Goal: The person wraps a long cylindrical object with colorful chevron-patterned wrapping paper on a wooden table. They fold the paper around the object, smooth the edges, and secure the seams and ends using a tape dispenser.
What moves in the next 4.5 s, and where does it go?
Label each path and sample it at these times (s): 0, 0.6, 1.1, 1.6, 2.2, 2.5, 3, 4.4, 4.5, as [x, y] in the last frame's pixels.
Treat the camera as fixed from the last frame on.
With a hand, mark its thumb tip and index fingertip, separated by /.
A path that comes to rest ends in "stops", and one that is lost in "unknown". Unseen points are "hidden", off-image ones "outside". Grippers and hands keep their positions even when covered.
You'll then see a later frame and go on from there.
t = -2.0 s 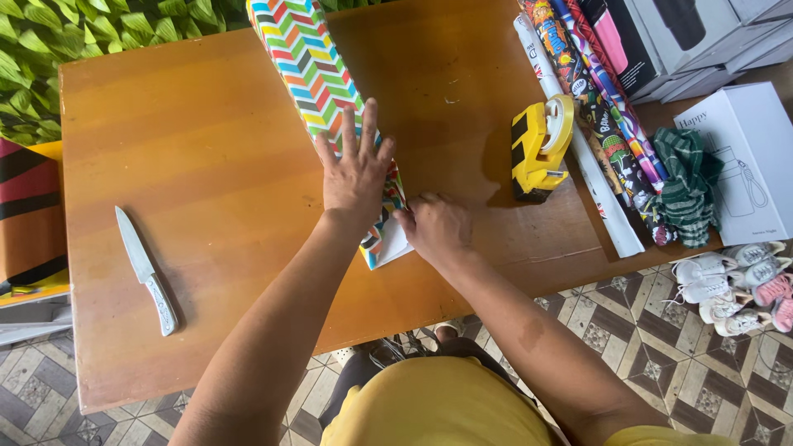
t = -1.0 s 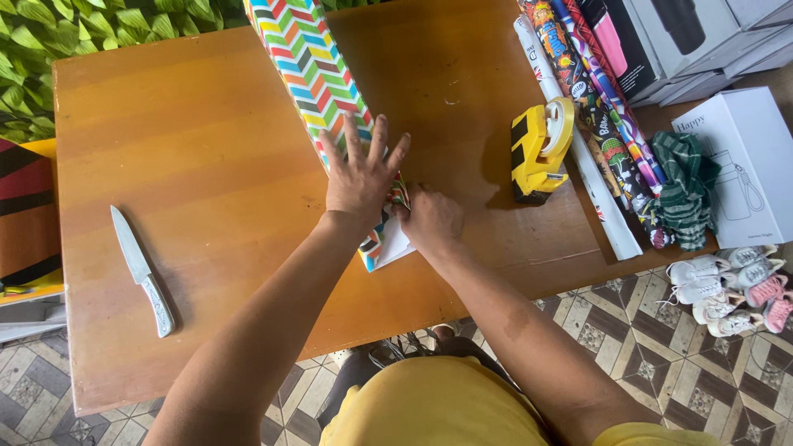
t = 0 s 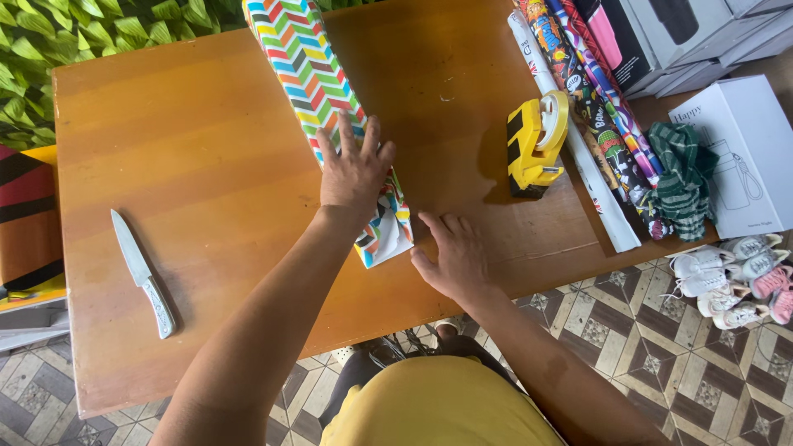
long package in chevron wrapping paper: [323, 107] [266, 145] [262, 149] [264, 151] [260, 147] [260, 147] [233, 179] [238, 183] [237, 186]
left hand: [368, 181]/[387, 139] [361, 182]/[364, 167] [365, 187]/[362, 177] [362, 188]/[358, 182] [359, 188]/[352, 181] [354, 181]/[351, 182] [360, 209]/[354, 188] [362, 200]/[357, 136] [361, 203]/[355, 138]
right hand: [415, 252]/[424, 213] [411, 218]/[414, 205] [401, 202]/[403, 201] [391, 201]/[394, 189] [374, 187]/[381, 194] [376, 195]/[380, 192] [359, 234]/[359, 220] [375, 202]/[387, 197] [378, 202]/[390, 196]

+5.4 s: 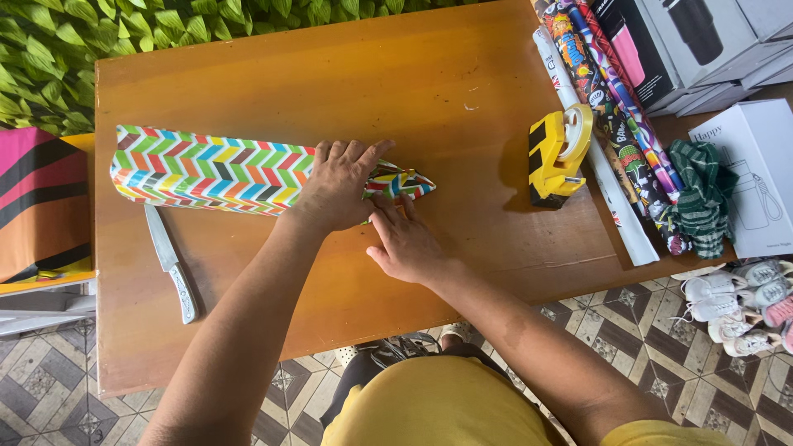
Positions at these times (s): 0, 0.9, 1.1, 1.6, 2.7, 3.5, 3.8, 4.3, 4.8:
long package in chevron wrapping paper: [260, 177] [259, 178] [256, 177] [258, 171] [259, 187] [251, 184] [250, 190] [247, 191] [248, 178]
left hand: [365, 205]/[386, 142] [377, 204]/[391, 152] [361, 220]/[377, 200] [357, 211]/[368, 207] [362, 190]/[379, 149] [367, 178]/[365, 175] [362, 181]/[365, 175] [367, 195]/[365, 187] [362, 188]/[364, 186]
right hand: [368, 250]/[369, 203] [363, 261]/[371, 205] [365, 257]/[367, 206] [359, 248]/[366, 213] [378, 204]/[379, 190] [377, 201]/[382, 185] [377, 203]/[381, 174] [381, 197]/[386, 186] [379, 197]/[381, 201]

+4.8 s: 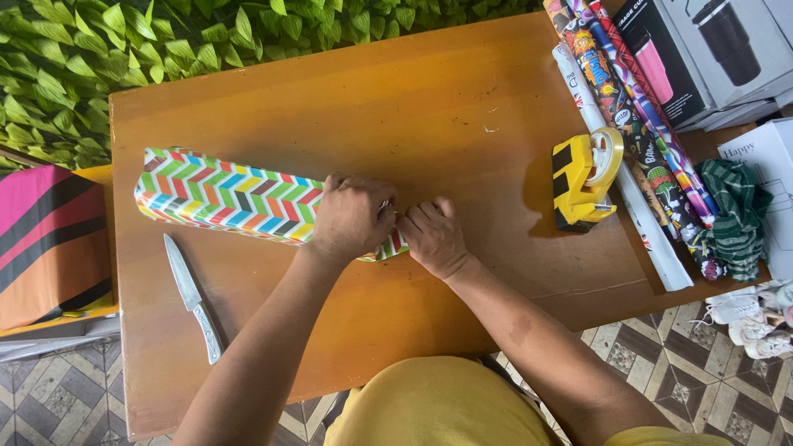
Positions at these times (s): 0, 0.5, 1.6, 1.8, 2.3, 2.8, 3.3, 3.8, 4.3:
long package in chevron wrapping paper: [269, 206] [267, 211] [263, 208] [265, 212] [265, 211] [267, 211] [265, 228] [261, 231] [261, 242]
left hand: [384, 211]/[385, 209] [390, 219]/[383, 218] [386, 220]/[384, 218] [383, 221]/[384, 219] [390, 216]/[387, 215] [380, 219]/[389, 197] [383, 253]/[390, 231] [363, 270]/[384, 232] [370, 260]/[379, 222]
right hand: [400, 218]/[402, 222] [407, 239]/[402, 235] [400, 250]/[397, 224] [399, 253]/[396, 228] [398, 264]/[394, 232] [393, 208]/[403, 221] [389, 233]/[395, 234] [400, 228]/[393, 217] [406, 232]/[395, 203]

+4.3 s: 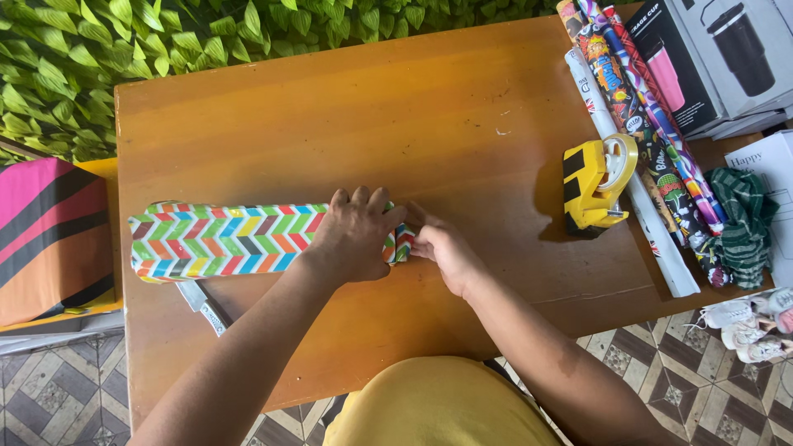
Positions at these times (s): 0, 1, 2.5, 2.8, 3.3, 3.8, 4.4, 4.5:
long package in chevron wrapping paper: [270, 239] [263, 242] [315, 159] [324, 245] [308, 241] [308, 241] [307, 229] [314, 223]
left hand: [380, 260]/[391, 221] [391, 264]/[397, 217] [482, 163]/[496, 146] [437, 207]/[441, 179] [423, 237]/[427, 189] [415, 235]/[430, 198] [403, 231]/[420, 190] [409, 238]/[429, 197]
right hand: [417, 232]/[405, 203] [401, 294]/[405, 223] [442, 176]/[481, 128] [406, 233]/[432, 204] [416, 234]/[429, 207] [428, 252]/[433, 195] [463, 225]/[449, 173] [486, 187]/[472, 149]

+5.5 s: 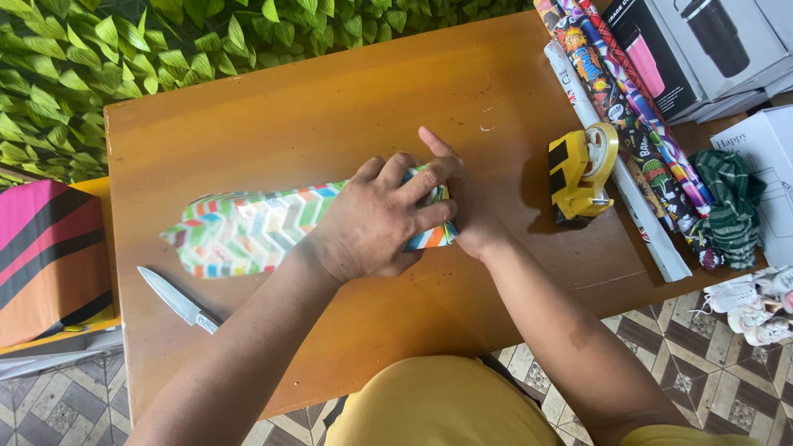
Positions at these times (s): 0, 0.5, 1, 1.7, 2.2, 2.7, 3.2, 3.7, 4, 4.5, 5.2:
long package in chevron wrapping paper: [312, 225] [314, 225] [309, 251] [307, 258] [308, 259] [311, 273] [309, 270] [313, 256] [369, 230] [441, 220] [434, 229]
left hand: [414, 247]/[448, 212] [421, 228]/[440, 185] [428, 226]/[441, 160] [424, 229]/[408, 160] [418, 225]/[415, 159] [413, 231]/[401, 187] [410, 229]/[425, 194] [418, 239]/[427, 204] [462, 258]/[490, 216] [522, 231]/[555, 195] [518, 243]/[542, 201]
right hand: [449, 165]/[435, 133] [458, 209]/[446, 159] [425, 219]/[425, 191] [423, 213]/[422, 190] [424, 212]/[423, 190] [416, 213]/[412, 189] [422, 209]/[419, 199] [433, 226]/[456, 201] [465, 246]/[487, 214] [543, 212]/[555, 193] [547, 222]/[559, 208]

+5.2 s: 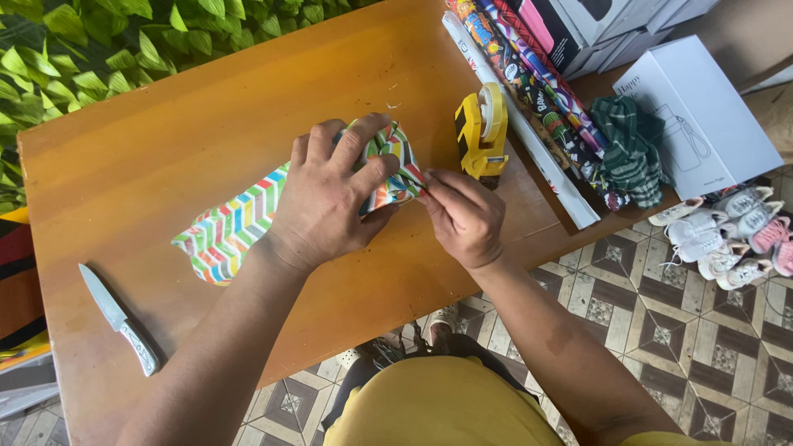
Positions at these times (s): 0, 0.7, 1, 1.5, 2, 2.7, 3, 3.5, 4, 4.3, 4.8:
long package in chevron wrapping paper: [297, 204] [294, 221] [298, 206] [268, 183] [273, 185] [270, 195] [271, 195] [297, 171] [287, 155] [290, 158] [294, 159]
strip of clear tape: hidden hidden hidden hidden hidden [500, 173] [500, 189] [466, 210] [415, 195] [410, 195] [416, 208]
left hand: [390, 209]/[393, 163] [402, 210]/[404, 167] [396, 201]/[408, 166] [371, 205]/[389, 183] [376, 211]/[397, 182] [376, 193]/[394, 159] [378, 194]/[398, 157] [382, 189]/[394, 172] [378, 191]/[380, 190] [381, 201]/[386, 199] [392, 215]/[397, 211]
right hand: [422, 185]/[426, 170] [413, 201]/[418, 185] [439, 190]/[437, 166] [520, 177]/[513, 175] [495, 144]/[498, 152] [504, 179]/[501, 185] [501, 191]/[499, 200] [479, 210]/[470, 214] [426, 194]/[414, 207] [421, 194]/[413, 208] [419, 204]/[418, 227]

